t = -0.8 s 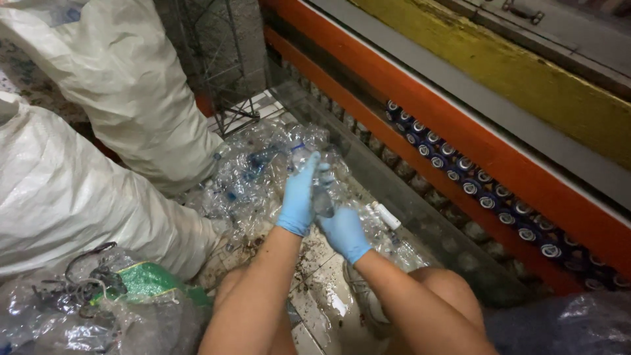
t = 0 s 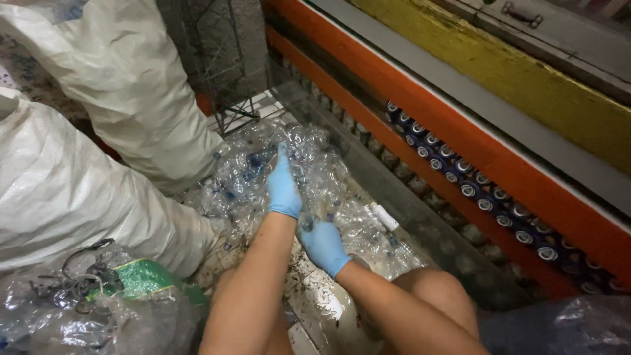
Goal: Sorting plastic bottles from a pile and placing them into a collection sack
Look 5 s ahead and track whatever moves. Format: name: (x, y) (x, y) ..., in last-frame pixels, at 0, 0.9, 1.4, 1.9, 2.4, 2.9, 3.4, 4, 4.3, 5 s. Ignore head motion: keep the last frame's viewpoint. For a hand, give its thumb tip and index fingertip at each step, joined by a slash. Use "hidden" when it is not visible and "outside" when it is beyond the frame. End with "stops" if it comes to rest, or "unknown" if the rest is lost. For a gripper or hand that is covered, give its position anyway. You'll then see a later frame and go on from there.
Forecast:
clear plastic bottle: (301, 194) (301, 190) (303, 193) (313, 176) (320, 182) (316, 184) (314, 186) (315, 187) (337, 198) (342, 197)
left hand: (284, 148)/(293, 164) (272, 142)/(296, 160) (282, 150)/(301, 174) (318, 158)/(311, 163) (326, 161)/(316, 161) (322, 158)/(315, 157) (319, 162)/(313, 158) (330, 171)/(326, 164) (351, 198)/(352, 191) (355, 215)/(357, 180)
right hand: (296, 225)/(306, 230) (301, 217)/(310, 222) (304, 221)/(316, 224) (319, 203)/(316, 199) (329, 203)/(318, 183) (317, 197)/(304, 192) (315, 196)/(310, 202) (320, 196)/(314, 198) (326, 191)/(319, 190) (326, 183)/(323, 188)

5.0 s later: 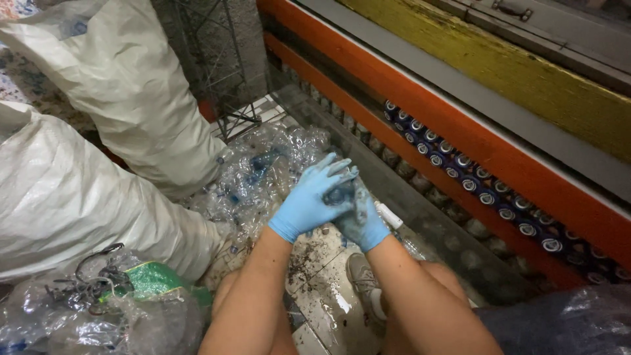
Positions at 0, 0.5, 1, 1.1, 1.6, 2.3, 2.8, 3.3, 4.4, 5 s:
clear plastic bottle: (341, 193) (348, 178) (360, 185) (360, 185) (343, 194) (339, 185) stops
left hand: (354, 210)/(354, 176) (354, 189)/(335, 156) (370, 212)/(350, 160) (371, 210)/(354, 160) (343, 177)/(345, 181) (340, 166)/(344, 165) (338, 172)/(341, 175) (357, 183)/(343, 156) (356, 177)/(353, 171) (336, 169)/(342, 171)
right hand: (325, 180)/(322, 185) (355, 167)/(344, 168) (353, 189)/(348, 182) (352, 189)/(349, 184) (341, 181)/(341, 186) (342, 171)/(337, 184) (338, 174)/(336, 186) (342, 175)/(331, 177) (341, 183)/(333, 184) (336, 177)/(330, 177)

